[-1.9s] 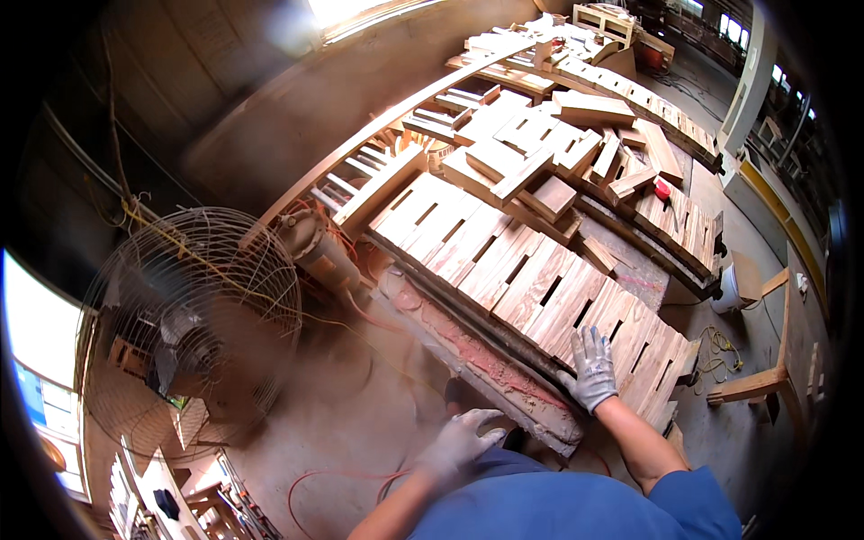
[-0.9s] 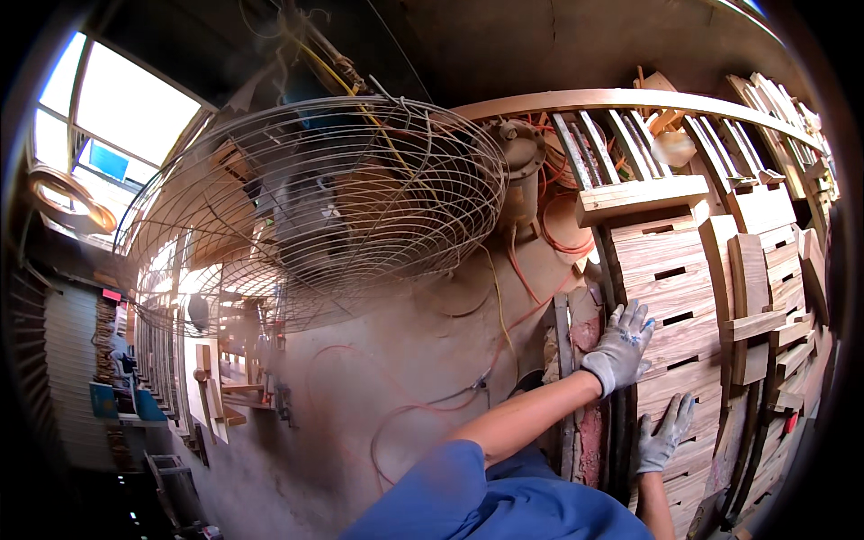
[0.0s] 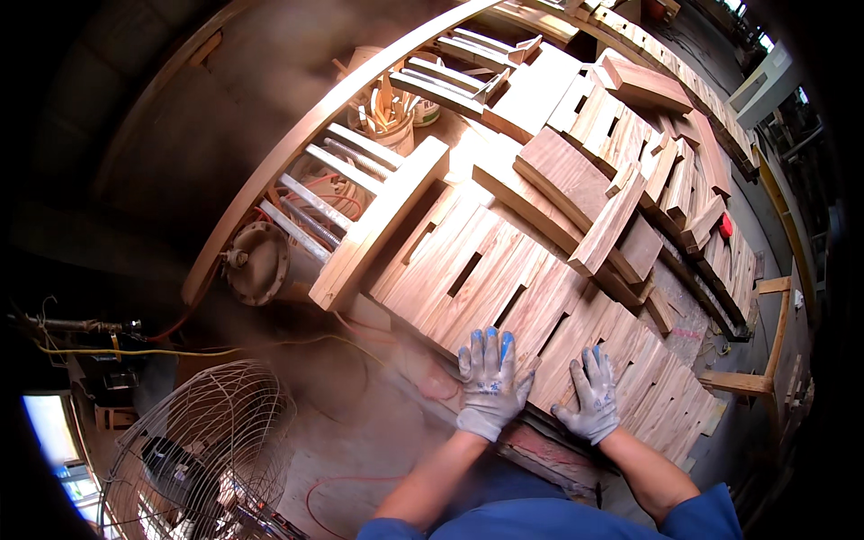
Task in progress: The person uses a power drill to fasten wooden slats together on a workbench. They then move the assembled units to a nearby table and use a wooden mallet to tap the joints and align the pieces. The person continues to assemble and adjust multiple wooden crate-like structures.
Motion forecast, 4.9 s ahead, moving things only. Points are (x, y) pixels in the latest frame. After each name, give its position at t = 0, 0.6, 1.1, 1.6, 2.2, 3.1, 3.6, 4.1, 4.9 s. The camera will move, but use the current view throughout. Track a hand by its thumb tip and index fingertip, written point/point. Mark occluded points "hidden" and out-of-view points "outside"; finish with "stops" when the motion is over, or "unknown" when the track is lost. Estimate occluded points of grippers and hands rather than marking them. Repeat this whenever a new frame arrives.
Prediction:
left hand: (530, 374)/(507, 335) (521, 374)/(499, 335) (497, 337)/(469, 302) (638, 394)/(652, 365) (644, 456)/(666, 439) (642, 469)/(668, 451) (642, 471)/(670, 452) (625, 439)/(651, 407) (550, 433)/(558, 406)
right hand: (555, 411)/(576, 362) (550, 407)/(570, 363) (537, 430)/(553, 403) (557, 517)/(556, 515) (494, 499)/(483, 501) (511, 497)/(501, 496) (508, 489)/(501, 488) (517, 509)/(507, 509) (638, 421)/(667, 407)

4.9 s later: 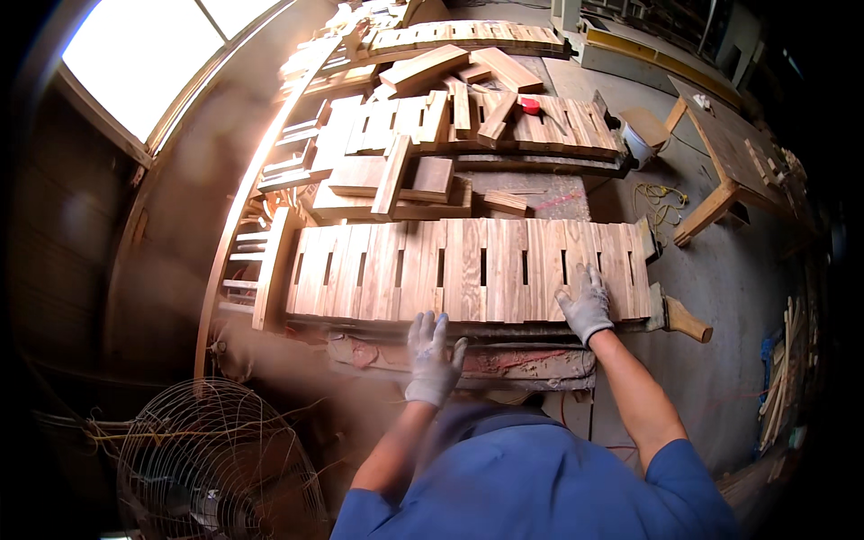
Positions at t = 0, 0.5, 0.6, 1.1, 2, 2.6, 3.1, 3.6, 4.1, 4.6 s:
narrow wooden piece with a stepped block end: (391, 174) (391, 174) (391, 174) (391, 174) (391, 174) (391, 174) (391, 174) (391, 174) (400, 170) (511, 254)
left hand: (461, 344)/(443, 317) (376, 292)/(353, 278) (372, 290)/(349, 277) (376, 292)/(351, 276) (376, 293)/(350, 277) (408, 310)/(379, 290) (408, 319)/(379, 300) (389, 265)/(362, 248) (410, 205)/(404, 212) (479, 304)/(473, 269)
right hand: (561, 296)/(582, 266) (555, 275)/(584, 255) (556, 275)/(585, 256) (565, 281)/(590, 259) (564, 282)/(590, 259) (567, 277)/(592, 256) (569, 278)/(595, 257) (552, 280)/(582, 259) (545, 279)/(576, 261) (544, 278)/(571, 256)

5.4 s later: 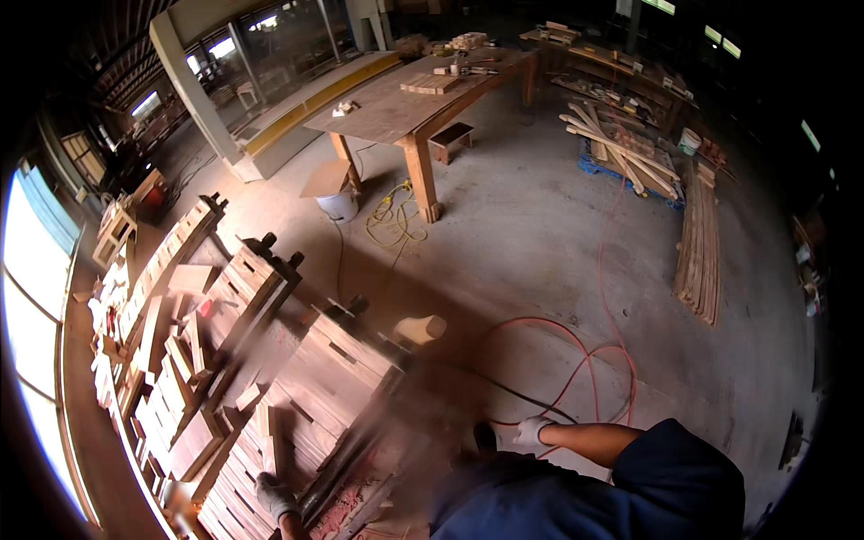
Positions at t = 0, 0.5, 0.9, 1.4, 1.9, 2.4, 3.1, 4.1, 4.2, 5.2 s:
narrow wooden piece with a stepped block end: (271, 440) (265, 438) (346, 333) (486, 169) (447, 134) (379, 125) (316, 113) (201, 208) (198, 206) (206, 286)
left hand: (276, 481)/(275, 482) (280, 462)/(280, 470) (348, 419)/(359, 400) (486, 264)/(471, 263) (467, 218)/(440, 202) (385, 167)/(366, 163) (320, 167)/(310, 178) (245, 248)/(244, 258) (244, 258)/(242, 269) (276, 345)/(279, 369)
right hand: (513, 444)/(523, 437) (543, 446)/(551, 446) (550, 384)/(555, 386) (520, 274)/(521, 281) (443, 185)/(440, 194) (396, 165)/(388, 177) (340, 165)/(347, 177) (269, 255)/(270, 256) (268, 248)/(258, 256) (346, 229)/(352, 230)

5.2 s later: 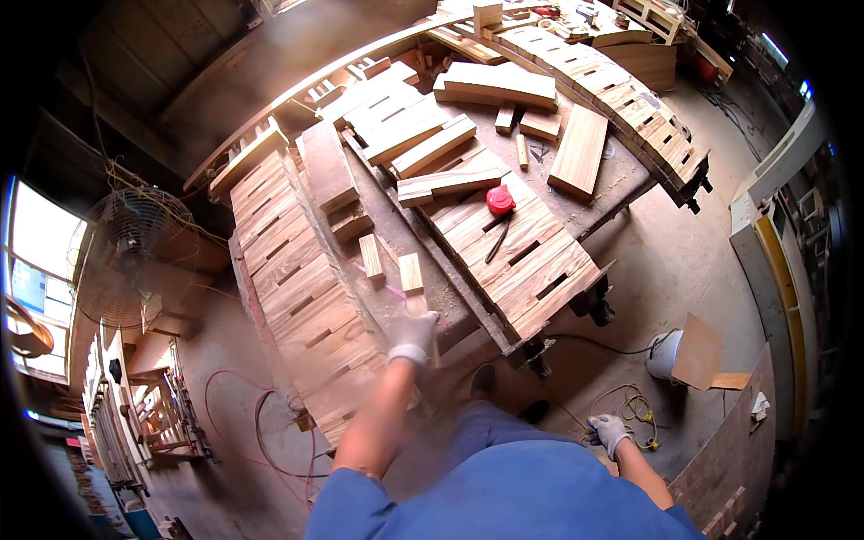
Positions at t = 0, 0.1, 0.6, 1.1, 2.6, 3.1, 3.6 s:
narrow wooden piece with a stepped block end: (450, 185) (450, 185) (450, 185) (452, 184) (375, 286) (375, 310) (370, 304)
left hand: (435, 314)/(412, 306) (426, 313)/(404, 309) (434, 253)/(409, 229) (442, 203)/(430, 186) (416, 298)/(368, 292) (419, 309)/(373, 313) (436, 322)/(421, 296)
right hand: (590, 419)/(588, 424) (590, 405)/(588, 410) (589, 449)/(587, 456) (583, 452)/(580, 456) (588, 434)/(585, 439) (584, 431)/(581, 435) (596, 408)/(595, 410)

